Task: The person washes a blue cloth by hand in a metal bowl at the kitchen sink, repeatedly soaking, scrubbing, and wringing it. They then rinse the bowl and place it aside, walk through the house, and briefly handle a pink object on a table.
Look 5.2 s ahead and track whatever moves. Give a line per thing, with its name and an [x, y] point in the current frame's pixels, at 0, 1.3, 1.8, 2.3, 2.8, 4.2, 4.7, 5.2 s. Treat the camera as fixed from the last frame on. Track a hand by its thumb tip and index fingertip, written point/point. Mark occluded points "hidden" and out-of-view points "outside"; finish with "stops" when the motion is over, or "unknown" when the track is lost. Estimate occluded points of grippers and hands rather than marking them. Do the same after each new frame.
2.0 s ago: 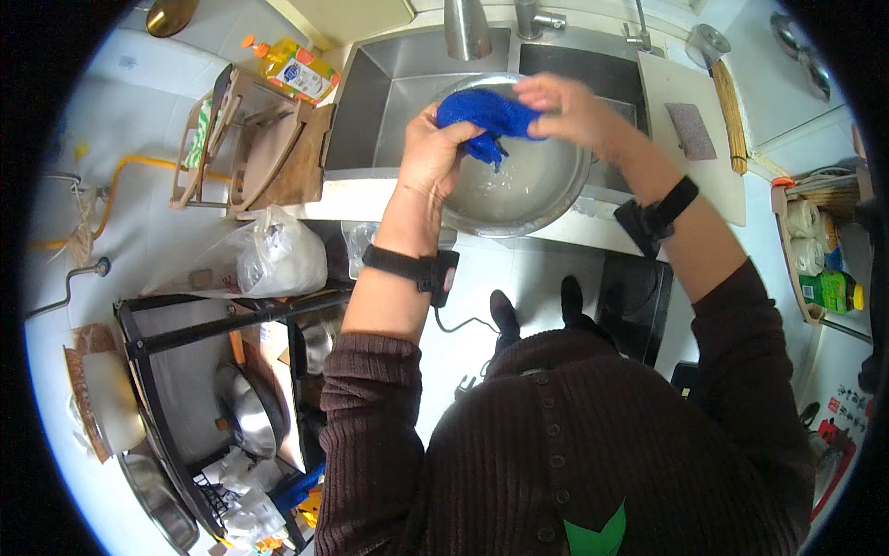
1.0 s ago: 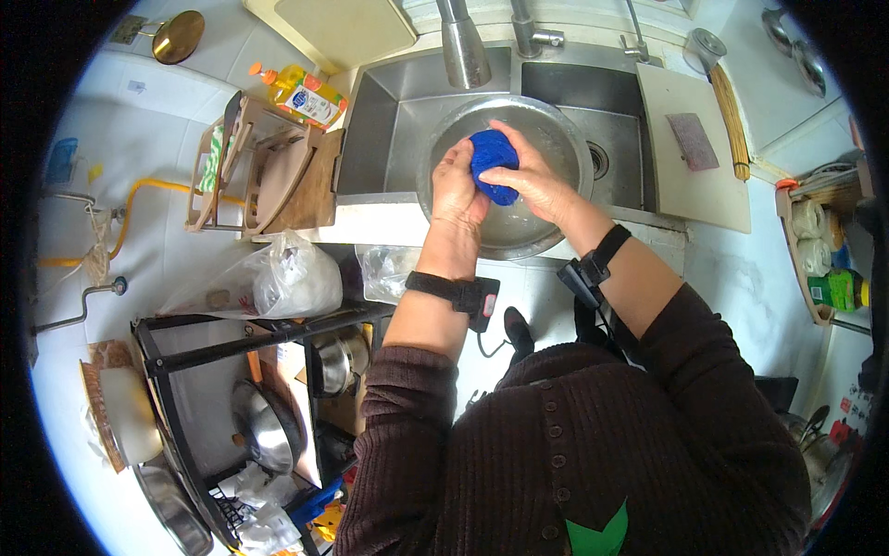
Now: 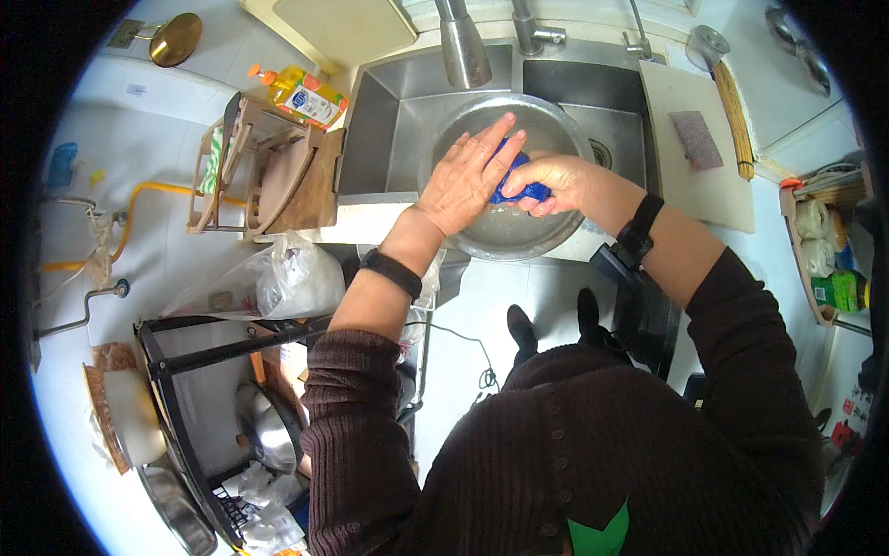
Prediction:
blue cloth: [515, 179] [497, 158] [491, 163] [480, 146] [458, 153] [480, 151] [521, 94] [519, 62]
left hand: [492, 191]/[520, 133] [510, 189]/[500, 154] [516, 164]/[511, 138] [492, 133]/[496, 130] [467, 138]/[476, 139] [379, 103]/[450, 102] [396, 99]/[434, 104] [392, 106]/[396, 93]
right hand: [503, 188]/[504, 188] [511, 167]/[502, 143] [490, 196]/[489, 189] [487, 197]/[490, 178] [496, 190]/[497, 178] [543, 156]/[543, 126] [633, 32]/[634, 38] outside

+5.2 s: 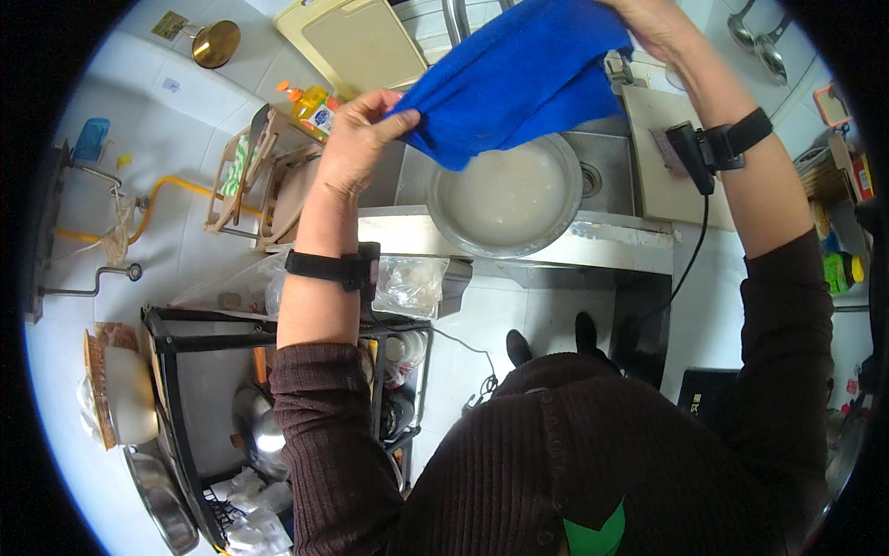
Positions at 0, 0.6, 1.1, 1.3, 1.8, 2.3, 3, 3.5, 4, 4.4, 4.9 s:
blue cloth: [511, 79] [520, 85] [532, 100] [546, 113] [606, 87] [645, 116] [633, 101] [646, 73] outside outside outside
left hand: [414, 112]/[417, 104] [379, 110]/[395, 119] [373, 106]/[395, 113] [388, 100]/[414, 103] [486, 109]/[485, 109] [623, 130]/[618, 127] [600, 50]/[584, 59] [560, 57]/[556, 63] outside outside [416, 46]/[419, 48]
right hand: outside outside outside/[618, 4] [636, 21]/[638, 25] outside [655, 51]/[655, 45] [726, 49]/[718, 44] [744, 38]/[732, 30] unknown

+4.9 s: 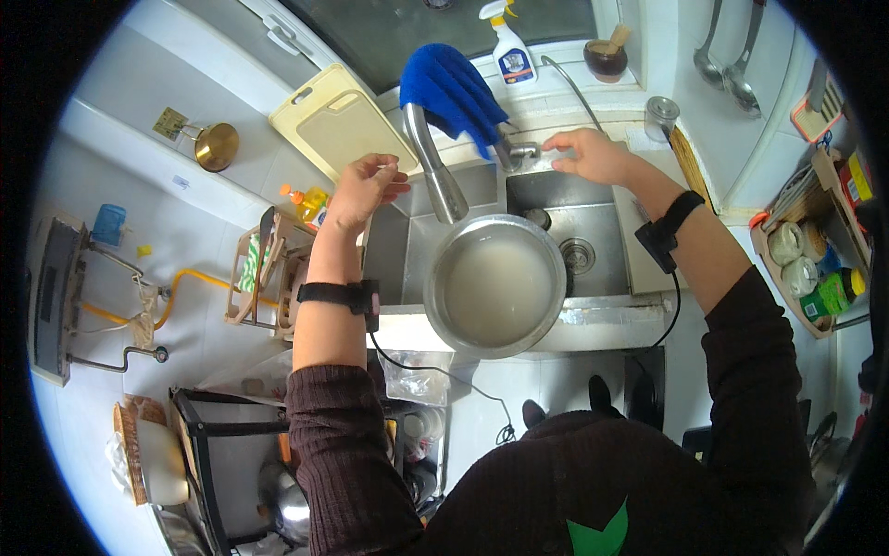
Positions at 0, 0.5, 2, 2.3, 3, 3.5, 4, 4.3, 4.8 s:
pinkish-gray scouring pad: [662, 219] [662, 219] [508, 291] [479, 300] [502, 340] [534, 263] [536, 271] [521, 302] [433, 314]
left hand: [393, 165]/[398, 163] [404, 272]/[408, 281] [455, 312]/[462, 320] [455, 311]/[461, 318] [441, 311]/[450, 312] [437, 316]/[446, 319] [436, 308]/[443, 315] [450, 309]/[448, 317] [466, 318]/[460, 316]
right hand: [554, 164]/[545, 148] [675, 200]/[679, 196] [508, 306]/[509, 297] [476, 301]/[486, 294] [499, 345]/[510, 340] [540, 273]/[541, 269] [547, 287]/[539, 276] [523, 307]/[530, 299] [438, 322]/[434, 316]

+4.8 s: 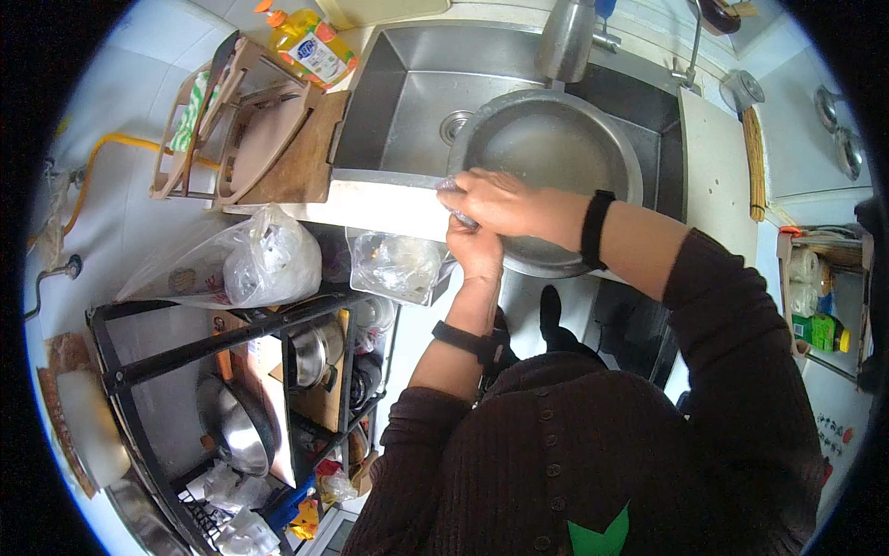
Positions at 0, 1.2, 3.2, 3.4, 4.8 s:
large metal bowl: [545, 181] [543, 183] [436, 70] [433, 70] [488, 141]
pinkish-gray scouring pad: [454, 195] [653, 211] [648, 142] [648, 136] [617, 71]
left hand: [488, 207]/[479, 203] [501, 228]/[496, 225] [381, 84]/[364, 64] [381, 79]/[367, 54] [441, 188]/[439, 190]
right hand: [458, 206]/[451, 196] [648, 167]/[637, 183] [649, 141]/[641, 146] [648, 133]/[640, 137] [602, 48]/[616, 47]

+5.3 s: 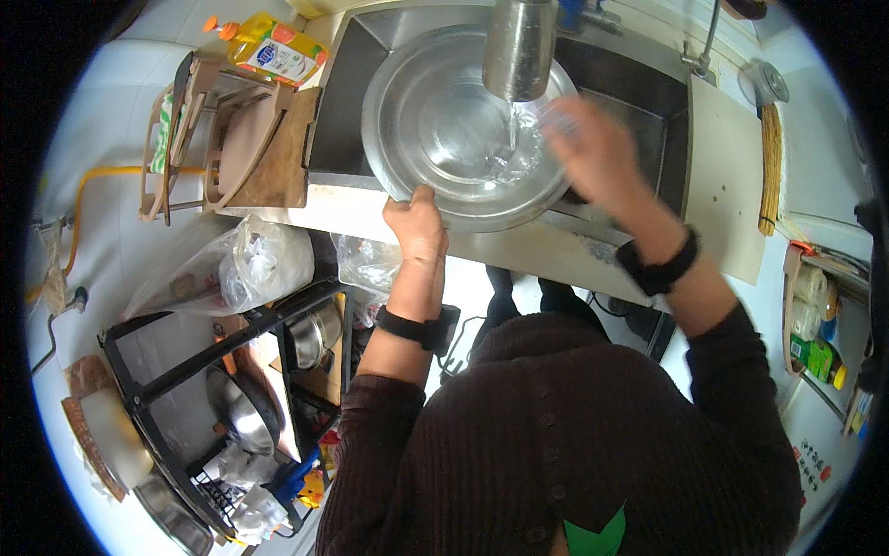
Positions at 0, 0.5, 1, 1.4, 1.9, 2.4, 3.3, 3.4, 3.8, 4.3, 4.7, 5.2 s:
large metal bowl: [469, 128] [478, 129] [476, 124] [480, 126] [472, 123] [461, 136] [514, 165] [516, 166] [517, 164] [522, 156] [534, 148] [537, 149]
pinkish-gray scouring pad: [558, 126] [531, 138] [441, 197] [531, 160] [524, 162] [512, 162] [574, 147] [574, 147] [558, 168] [492, 113] [563, 182] [434, 123]
left hand: [426, 188]/[424, 179] [428, 186]/[426, 187] [418, 170]/[413, 171] [414, 149]/[409, 152] [426, 170]/[428, 169] [412, 188]/[415, 182] [458, 218]/[458, 199] [460, 216]/[459, 200] [464, 210]/[464, 206] [477, 211]/[478, 201] [481, 192]/[484, 187] [489, 198]/[489, 186]
right hand: [552, 135]/[553, 113] [540, 163]/[526, 138] [443, 213]/[449, 185] [550, 182]/[544, 166] [537, 180]/[534, 174] [533, 183]/[535, 182] [631, 39]/[632, 25] [597, 24]/[611, 31] [569, 168]/[550, 133] [502, 152]/[483, 121] [561, 193]/[557, 180] [462, 142]/[429, 126]

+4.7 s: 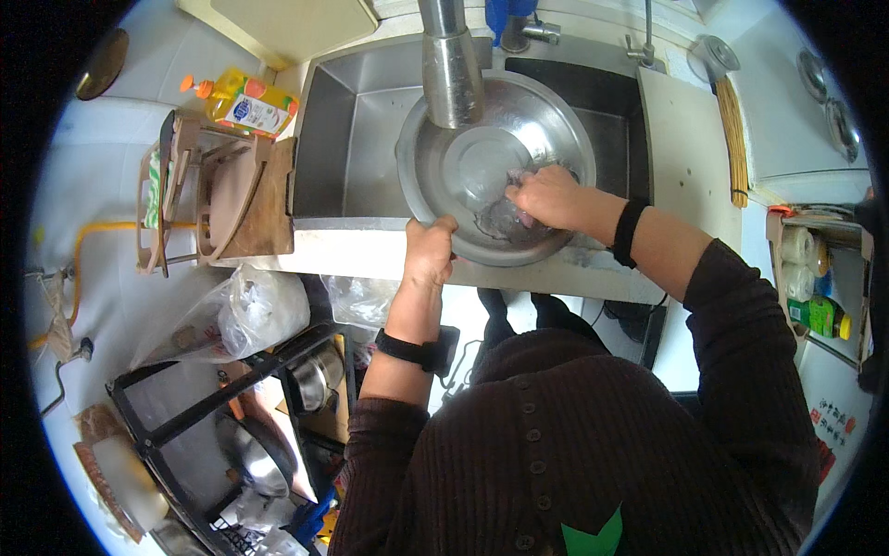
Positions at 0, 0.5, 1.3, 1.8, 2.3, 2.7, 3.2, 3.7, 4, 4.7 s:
large metal bowl: [496, 168] [499, 169] [484, 169] [450, 160] [383, 151] [344, 161] [337, 162] [345, 141] [340, 121] [298, 106]
pinkish-gray scouring pad: [522, 195] [393, 159] [512, 178] [471, 149] [400, 183] [389, 118] [413, 118] [453, 175] [457, 170] [435, 163]
left hand: [452, 218]/[456, 213] [460, 222]/[460, 212] [447, 223]/[447, 215] [426, 218]/[426, 211] [367, 211]/[370, 204] [337, 214]/[334, 208] [326, 215]/[325, 206] [334, 192]/[326, 186] [322, 192]/[276, 165] [259, 200]/[215, 166]
right hand: [530, 207]/[525, 195] [428, 173]/[396, 162] [544, 172]/[532, 158] [492, 161]/[473, 141] [432, 180]/[425, 162] [409, 110]/[401, 91] [422, 99]/[433, 112] [464, 147]/[465, 151] [467, 145]/[468, 148] [435, 143]/[442, 139]

